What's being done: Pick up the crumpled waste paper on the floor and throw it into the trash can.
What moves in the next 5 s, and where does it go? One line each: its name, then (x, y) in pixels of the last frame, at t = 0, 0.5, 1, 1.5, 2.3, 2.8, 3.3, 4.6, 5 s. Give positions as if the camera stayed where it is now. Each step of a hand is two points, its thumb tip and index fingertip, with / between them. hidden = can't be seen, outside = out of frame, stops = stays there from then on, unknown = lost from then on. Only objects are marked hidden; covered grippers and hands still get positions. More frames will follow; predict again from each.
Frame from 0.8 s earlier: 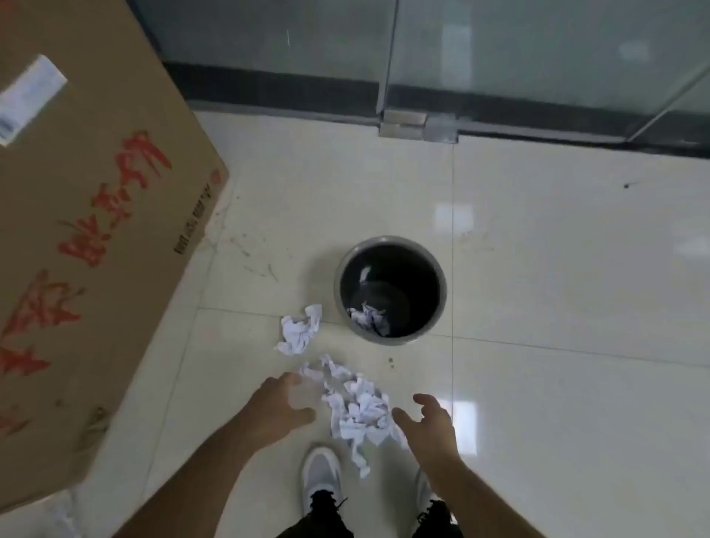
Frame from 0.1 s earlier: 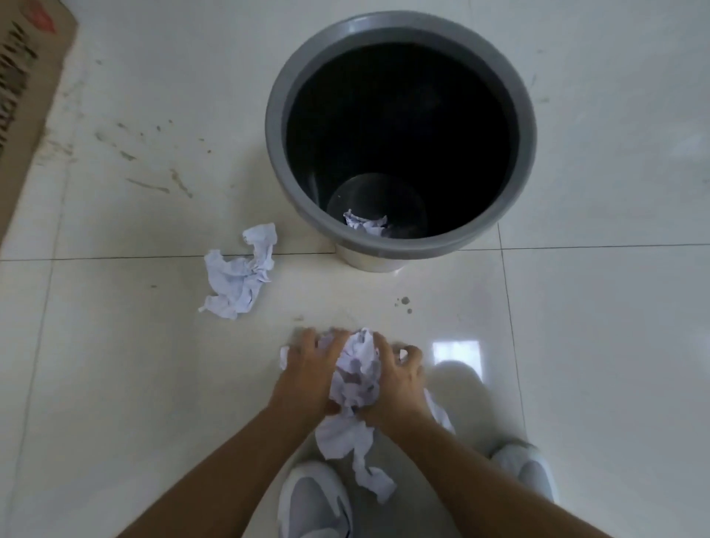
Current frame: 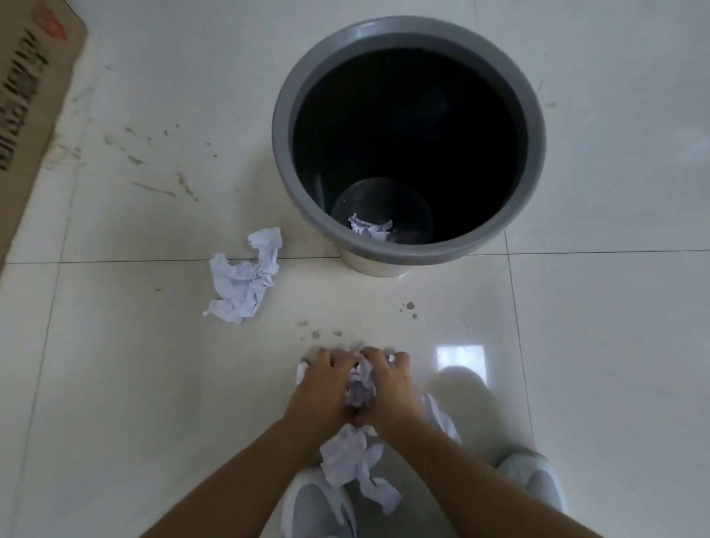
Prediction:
bunch of crumpled white paper: (357, 380) (219, 307) (439, 59) (407, 165) (392, 203) stops
crumpled white paper scraps: (244, 280) (244, 280) (244, 280) (244, 280) (244, 280) (346, 438) (302, 359) (420, 207) (420, 207)
left hand: (362, 392)/(358, 358) (224, 346)/(232, 305) (429, 84)/(437, 51) (415, 171)/(428, 62) (288, 370)/(279, 285) (356, 450)/(352, 411) (315, 382)/(299, 339) (380, 77)/(354, 2) (311, 105)/(306, 91)
right hand: (346, 408)/(363, 352) (226, 321)/(225, 285) (431, 98)/(466, 1) (434, 138)/outside (396, 469)/(423, 375) (342, 457)/(359, 408) (313, 379)/(317, 342) (455, 103)/outside (535, 130)/(559, 88)

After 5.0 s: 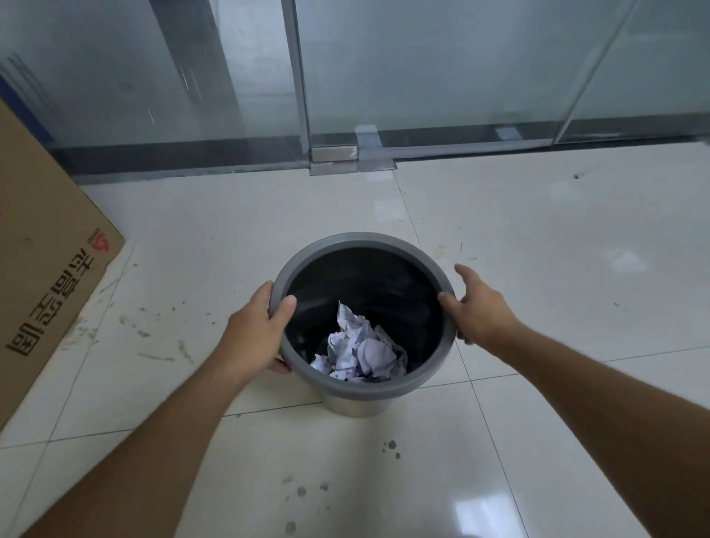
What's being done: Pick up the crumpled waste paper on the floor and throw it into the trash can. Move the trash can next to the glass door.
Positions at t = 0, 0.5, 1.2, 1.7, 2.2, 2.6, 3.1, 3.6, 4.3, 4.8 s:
gray-rimmed trash can: (363, 318) (354, 312) hidden hidden hidden hidden hidden hidden hidden outside
left hand: (290, 296)/(287, 284) (262, 298)/(276, 289) unknown
right hand: (443, 294)/(454, 265) (443, 283)/(432, 259) unknown

